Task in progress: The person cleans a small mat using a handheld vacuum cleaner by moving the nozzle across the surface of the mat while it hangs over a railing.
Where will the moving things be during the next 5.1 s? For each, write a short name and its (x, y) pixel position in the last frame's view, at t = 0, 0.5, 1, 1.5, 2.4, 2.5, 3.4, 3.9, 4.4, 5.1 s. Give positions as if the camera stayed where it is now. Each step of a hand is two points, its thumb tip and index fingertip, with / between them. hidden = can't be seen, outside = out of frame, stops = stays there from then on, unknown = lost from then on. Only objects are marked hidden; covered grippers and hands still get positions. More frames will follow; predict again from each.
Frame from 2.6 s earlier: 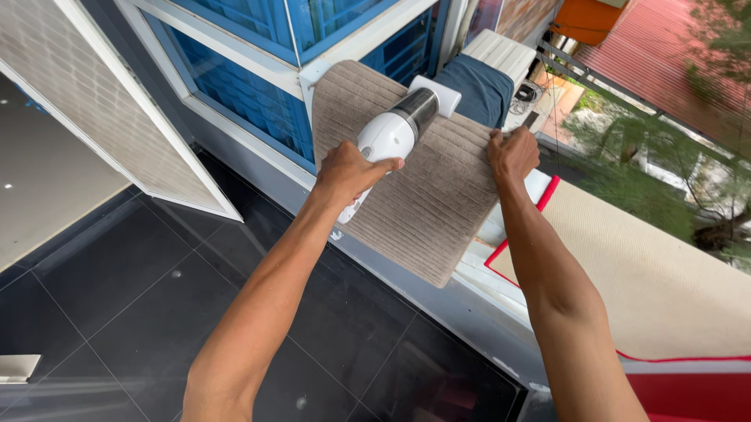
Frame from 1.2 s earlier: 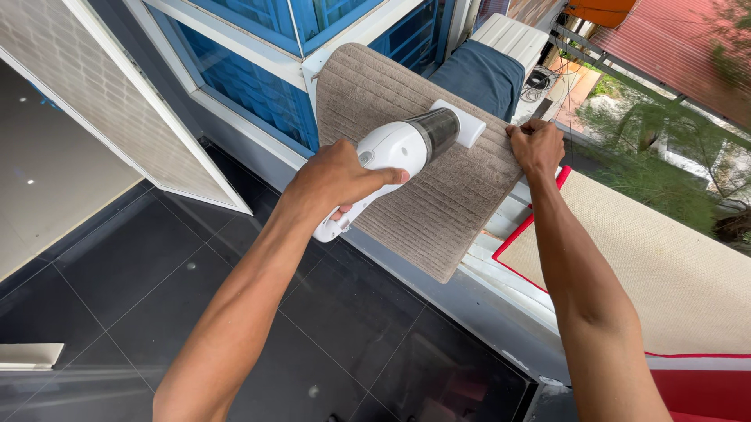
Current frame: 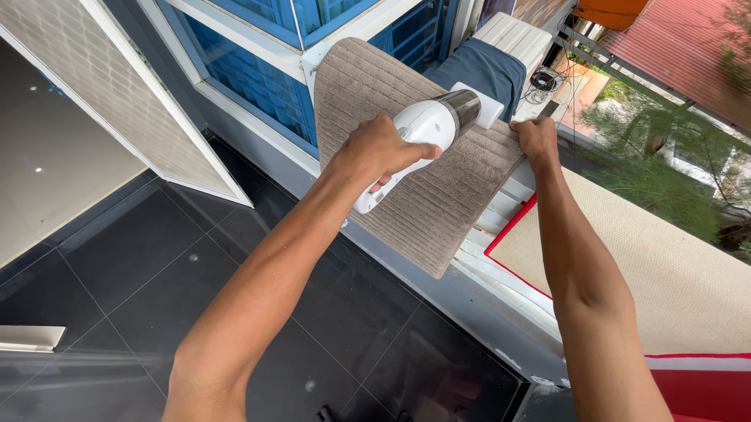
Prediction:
white handheld vacuum cleaner: (427, 129) (429, 145) (438, 153) (462, 147) (449, 169) (438, 172) (404, 141) (401, 141) (369, 117) (334, 117)
brown ribbed mat: (420, 173) (416, 193) (421, 204) (412, 128) (415, 138) (414, 137) (434, 167) (436, 173) (426, 165) (422, 165)
left hand: (438, 159)/(394, 155) (435, 179)/(390, 171) (446, 189)/(398, 177) (474, 184)/(427, 165) (456, 210)/(412, 195) (449, 210)/(402, 197) (419, 172)/(379, 170) (414, 176)/(376, 167) (383, 149)/(348, 147) (342, 148)/(310, 147)
right hand: (513, 122)/(517, 128) (516, 124)/(518, 128) (519, 123)/(521, 129) (523, 127)/(516, 124) (521, 123)/(519, 126) (523, 122)/(520, 126) (526, 117)/(526, 125) (485, 114)/(500, 112) (489, 114)/(500, 121) (496, 103)/(501, 119)

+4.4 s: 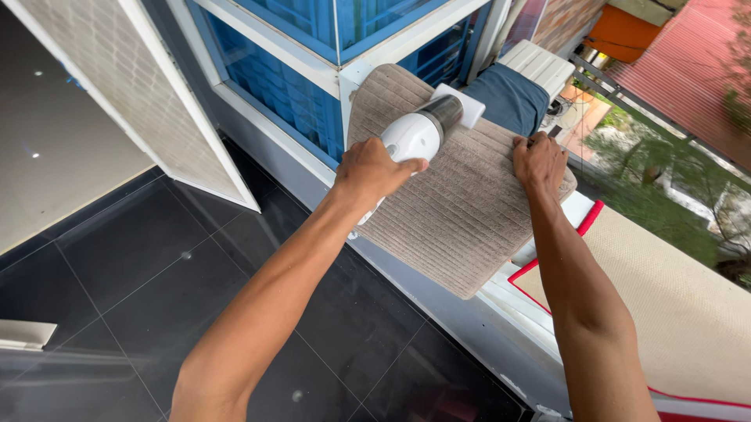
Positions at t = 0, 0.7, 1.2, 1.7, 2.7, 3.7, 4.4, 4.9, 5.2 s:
white handheld vacuum cleaner: (414, 138) (376, 135) (338, 145) (341, 114) (327, 108) (320, 80) (319, 71) (293, 77) (302, 70)
brown ribbed mat: (452, 185) (447, 185) (448, 183) (439, 181) (441, 189) (434, 180) (437, 177) (438, 175) (436, 170)
left hand: (427, 171)/(387, 166) (384, 167)/(347, 162) (344, 171)/(312, 178) (351, 142)/(323, 154) (331, 136)/(302, 147) (327, 105)/(295, 123) (326, 93)/(294, 108) (294, 99)/(266, 119) (305, 94)/(278, 111)
right hand: (520, 140)/(530, 147) (527, 130)/(531, 146) (532, 130)/(535, 143) (522, 133)/(527, 146) (469, 116)/(487, 135) (451, 98)/(456, 108) stops

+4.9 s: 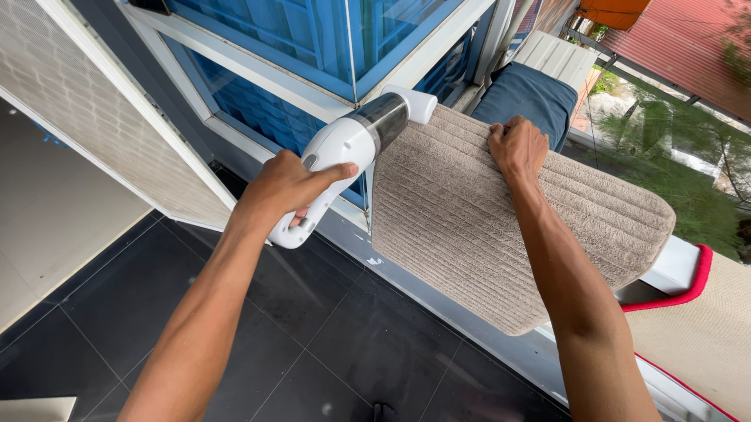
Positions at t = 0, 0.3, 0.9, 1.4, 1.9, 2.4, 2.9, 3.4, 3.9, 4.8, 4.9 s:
white handheld vacuum cleaner: (346, 148) (353, 136) (341, 147) (357, 125) (337, 148) (363, 162) (387, 160) (376, 195) (391, 185) (407, 219) (427, 203)
left hand: (354, 177)/(317, 197) (363, 166)/(326, 183) (347, 179)/(310, 206) (365, 154)/(329, 171) (342, 181)/(308, 197) (370, 199)/(335, 216) (400, 195)/(357, 214) (388, 235)/(341, 248) (405, 218)/(359, 229) (421, 252)/(368, 276) (440, 239)/(390, 265)
right hand: (497, 128)/(503, 136) (495, 128)/(501, 138) (501, 129)/(508, 137) (499, 129)/(506, 138) (499, 127)/(505, 137) (495, 128)/(500, 136) (493, 126)/(498, 136) (495, 126)/(500, 134) (498, 147)/(527, 136) (537, 164)/(545, 159) (540, 162)/(547, 155)

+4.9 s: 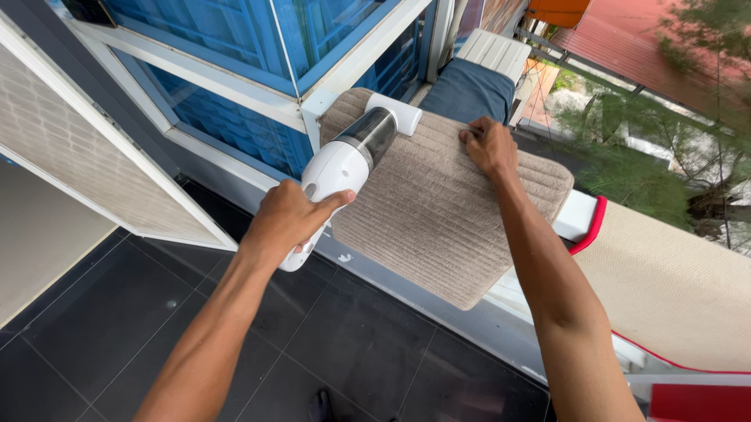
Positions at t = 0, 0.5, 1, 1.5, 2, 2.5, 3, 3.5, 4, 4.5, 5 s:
white handheld vacuum cleaner: (338, 169) (361, 180) (364, 174) (372, 165) (356, 189) (381, 167) (383, 196) (417, 174) (416, 181) (425, 197) (442, 187)
left hand: (351, 199)/(312, 229) (374, 214)/(336, 245) (379, 207)/(338, 235) (384, 196)/(345, 206) (366, 224)/(333, 237) (392, 200)/(358, 208) (395, 231)/(352, 245) (433, 208)/(389, 216) (427, 212)/(381, 224) (437, 233)/(387, 246) (455, 222)/(406, 226)
right hand: (463, 135)/(470, 128) (467, 137)/(471, 133) (465, 136)/(468, 133) (473, 147)/(502, 123) (496, 149)/(524, 145) (504, 148)/(531, 148) (508, 149)/(536, 147) (509, 149)/(535, 148) (508, 149)/(532, 148) (511, 145)/(535, 146) (517, 149)/(532, 154)

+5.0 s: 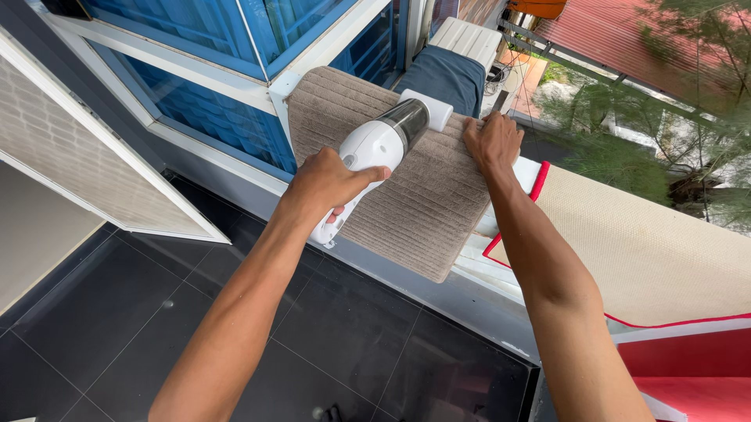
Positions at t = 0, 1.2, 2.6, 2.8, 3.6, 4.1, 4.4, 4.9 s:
white handheld vacuum cleaner: (375, 148) (408, 146) (430, 181) (439, 167) (449, 175) (449, 179) (450, 174) (439, 181)
brown ribbed mat: (401, 179) (415, 181) (395, 146) (395, 149) (399, 155) (397, 163) stops
left hand: (386, 179)/(346, 186) (424, 174)/(381, 188) (442, 217)/(395, 216) (457, 199)/(410, 196) (464, 212)/(420, 212) (465, 214)/(426, 214) (462, 222)/(433, 225) (421, 254)/(426, 249)
right hand: (469, 122)/(484, 128) (495, 126)/(505, 133) (505, 123)/(511, 134) (507, 123)/(511, 131) (514, 122)/(505, 127) (537, 91)/(552, 88) (417, 177)/(474, 144) (411, 189)/(466, 140)

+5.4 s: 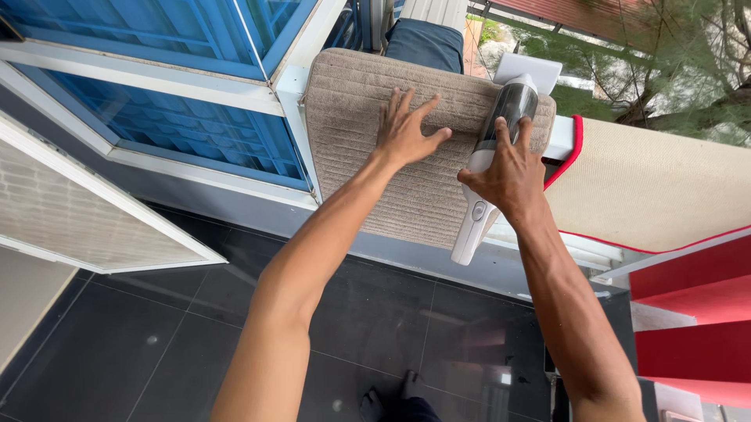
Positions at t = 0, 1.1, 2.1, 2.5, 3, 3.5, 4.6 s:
white handheld vacuum cleaner: (490, 162) (509, 163) (493, 211) (538, 182) (435, 20) (420, 27) (683, 215)
brown ribbed mat: (417, 166) (418, 158) (423, 156) (453, 127) (452, 171) (444, 155) (468, 171)
left hand: (448, 136)/(436, 99) (426, 133)/(408, 76) (428, 110)/(402, 71) (389, 50)/(356, 37) (315, 94)/(294, 105) (396, 86)/(381, 52) (385, 83)/(364, 67)
right hand: (464, 179)/(506, 119) (463, 183)/(545, 156) (455, 230)/(515, 209) (478, 213)/(577, 177) (422, 48)/outside (413, 51)/outside (641, 225)/(713, 219)

